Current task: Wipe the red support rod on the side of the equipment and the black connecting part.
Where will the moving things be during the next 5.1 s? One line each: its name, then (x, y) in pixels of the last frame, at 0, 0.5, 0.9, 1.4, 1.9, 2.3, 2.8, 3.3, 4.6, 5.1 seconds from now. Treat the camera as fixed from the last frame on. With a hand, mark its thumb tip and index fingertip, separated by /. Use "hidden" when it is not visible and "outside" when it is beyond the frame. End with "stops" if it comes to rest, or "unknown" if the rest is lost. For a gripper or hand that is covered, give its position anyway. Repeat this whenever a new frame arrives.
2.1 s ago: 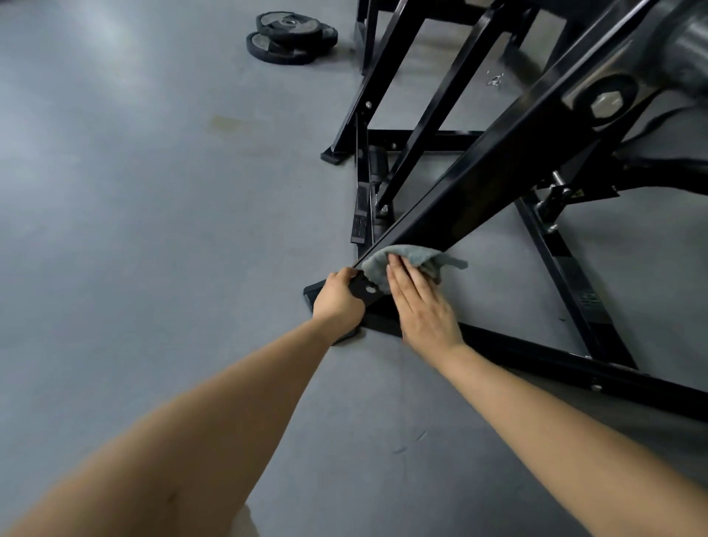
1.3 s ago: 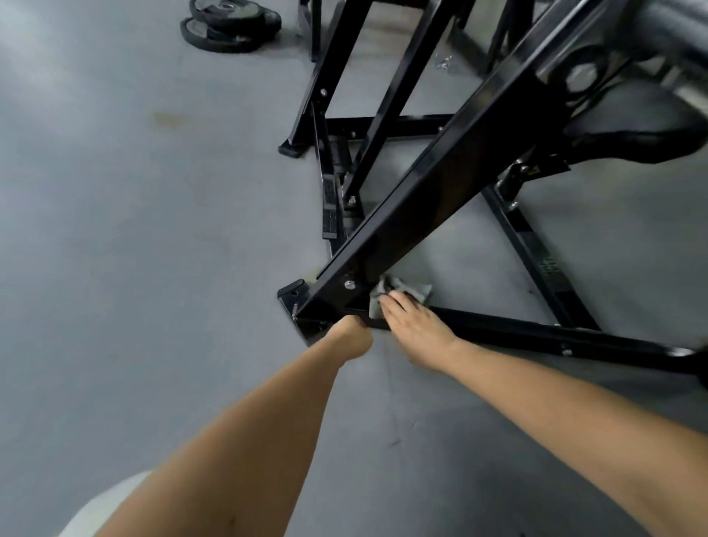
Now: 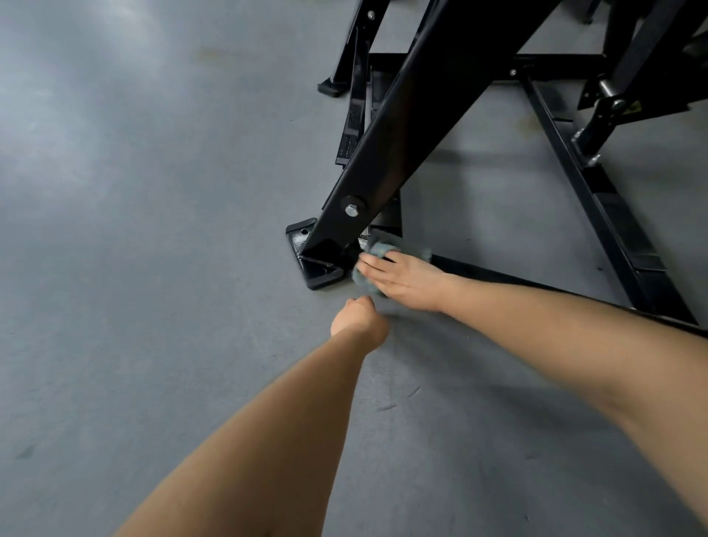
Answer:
gray-green cleaning cloth: (384, 259) (447, 271) (498, 287) (530, 295) (538, 307) (462, 285) (577, 323) (613, 339) outside outside
left hand: (368, 319)/(368, 305) (408, 323)/(405, 307) (441, 320)/(440, 307) (443, 336)/(445, 331) (469, 341)/(473, 331) (435, 316)/(430, 303) (483, 334)/(485, 322) (519, 348)/(524, 312) (643, 359)/(677, 330) (669, 361)/(688, 335)
right hand: (392, 284)/(380, 270) (447, 301)/(435, 291) (502, 325)/(472, 315) (517, 332)/(509, 317) (527, 345)/(517, 320) (452, 322)/(425, 295) (573, 358)/(557, 327) (589, 364)/(576, 339) outside unknown

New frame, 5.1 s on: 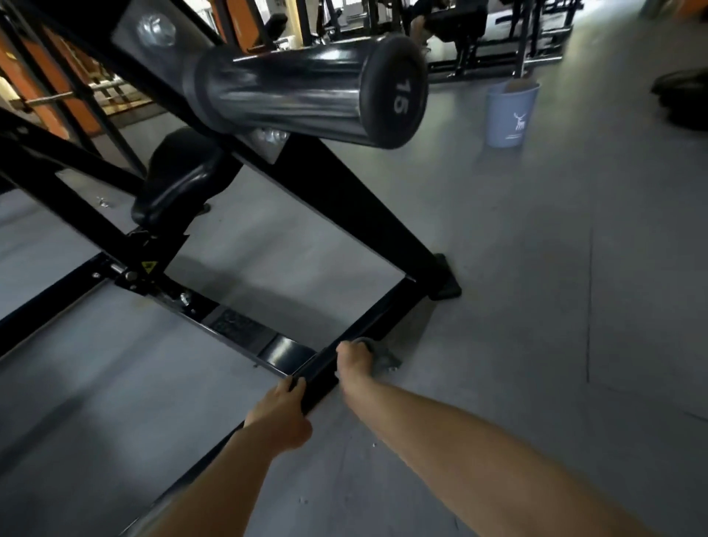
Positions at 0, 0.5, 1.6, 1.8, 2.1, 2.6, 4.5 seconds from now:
gray-green cleaning cloth: (375, 343) (392, 336) (416, 302) (388, 336) (352, 370) (46, 491) hidden
left hand: (301, 420)/(303, 377) (326, 365)/(314, 369) (319, 360)/(326, 348) (313, 367)/(330, 337) (262, 449)/(308, 413) outside/(57, 522) unknown

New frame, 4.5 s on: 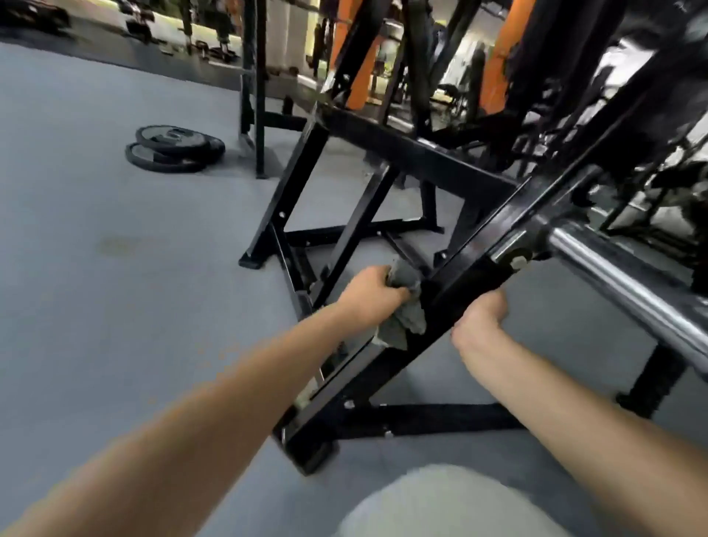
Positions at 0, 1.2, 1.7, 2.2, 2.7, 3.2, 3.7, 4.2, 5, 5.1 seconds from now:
gray-green cleaning cloth: (403, 303) (383, 302) (340, 292) (354, 274) (510, 153) (495, 213) (441, 279) (432, 285) (404, 318) (434, 273)
left hand: (407, 294)/(406, 294) (402, 292)/(388, 291) (353, 286)/(347, 283) (363, 265)/(354, 263) (387, 265)/(402, 242) (373, 307)/(402, 291) (379, 309)/(400, 303) (377, 311)/(393, 308) (350, 317)/(377, 317) (345, 324)/(368, 326)
right hand: (483, 279)/(466, 270) (491, 312)/(473, 304) (413, 347)/(417, 371) (351, 261)/(364, 261) (483, 192)/(495, 167) (466, 250)/(483, 220) (414, 301)/(426, 266) (405, 310)/(420, 272) (387, 340)/(394, 306) (408, 301)/(423, 272)

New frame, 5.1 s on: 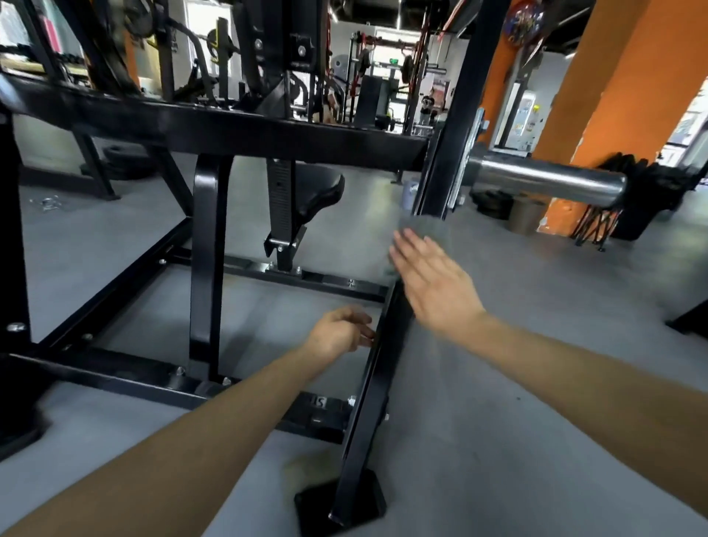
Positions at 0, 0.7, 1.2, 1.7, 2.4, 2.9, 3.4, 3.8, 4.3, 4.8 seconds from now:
gray-green cleaning cloth: (418, 238) (381, 352) (346, 512) (350, 505) (319, 403) (306, 411) (308, 418) (280, 416) (271, 406) (267, 408)
left hand: (347, 347)/(366, 330) (325, 409)/(342, 403) (320, 436)/(326, 435) (304, 437)/(314, 439) (266, 417)/(267, 405) (256, 423)/(260, 401) (228, 422)/(222, 396) (207, 424)/(202, 392) (189, 425)/(195, 392) (167, 423)/(183, 378)
right hand: (410, 276)/(400, 244) (406, 377)/(377, 341) outside/(347, 503) outside/(328, 503) (330, 430)/(321, 400) (304, 453)/(299, 404) (297, 443)/(289, 397) (299, 464)/(272, 432) (241, 422)/(225, 387) (265, 423)/(251, 387)

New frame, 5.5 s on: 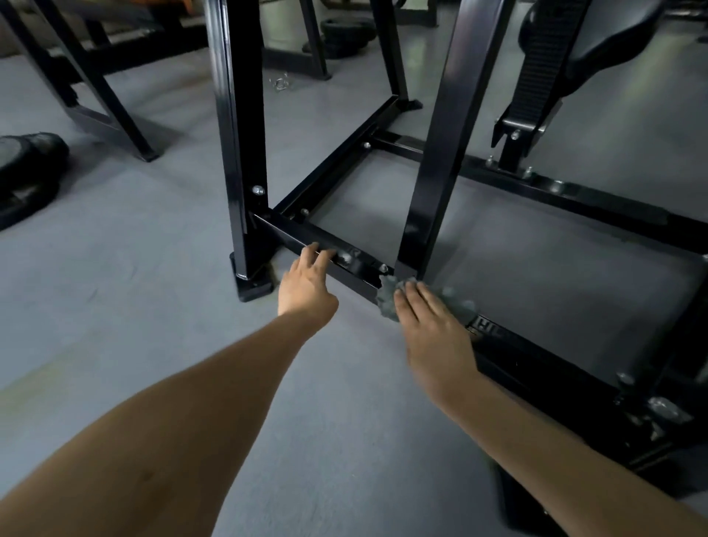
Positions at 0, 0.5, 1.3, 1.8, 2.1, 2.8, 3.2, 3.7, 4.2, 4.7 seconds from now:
gray-green cleaning cloth: (420, 300) (354, 262) (267, 213) (290, 229) (339, 256) (405, 302) (405, 218) (421, 197) (413, 208) (448, 106)
left hand: (315, 300)/(331, 255) (291, 271)/(288, 228) (259, 273)/(266, 234) (281, 295)/(288, 252) (299, 283)/(303, 264) (375, 266)/(376, 284) (369, 274)/(380, 265) (381, 269)/(376, 270) (394, 242)/(394, 200) (433, 177)/(421, 108)
right hand: (420, 328)/(409, 300) (358, 287)/(346, 251) (262, 224)/(256, 195) (293, 248)/(281, 214) (352, 278)/(329, 242) (443, 299)/(404, 286) (420, 250)/(404, 241) (454, 224)/(414, 200) (451, 246)/(420, 219) (457, 169)/(432, 126)

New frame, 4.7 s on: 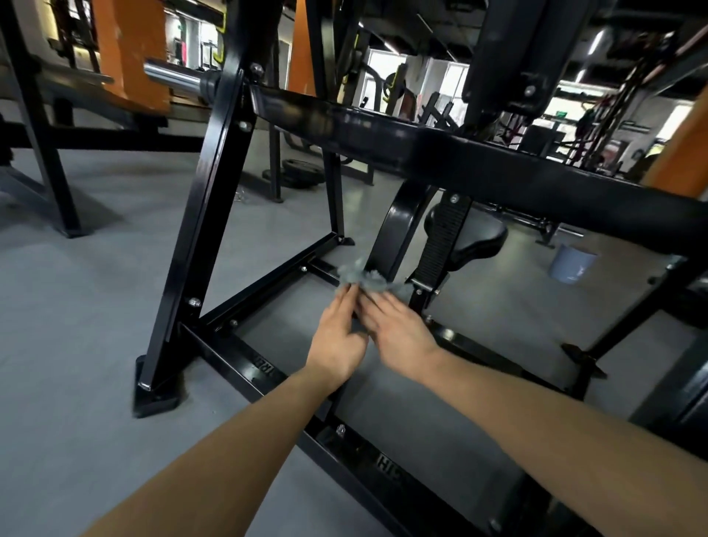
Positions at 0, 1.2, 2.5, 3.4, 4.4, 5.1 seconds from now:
gray-green cleaning cloth: (372, 285) (355, 309) (637, 115) (702, 191) (549, 160) (410, 106)
left hand: (355, 337)/(353, 284) (292, 402)/(300, 380) (551, 131)/(573, 48) (534, 130)/(500, 160) (436, 114)/(424, 136) (326, 91)/(347, 80)
right hand: (375, 330)/(359, 294) (370, 343)/(348, 313) (699, 179)/(681, 110) (667, 179)/(639, 179) (582, 171)/(553, 147) (449, 140)/(413, 80)

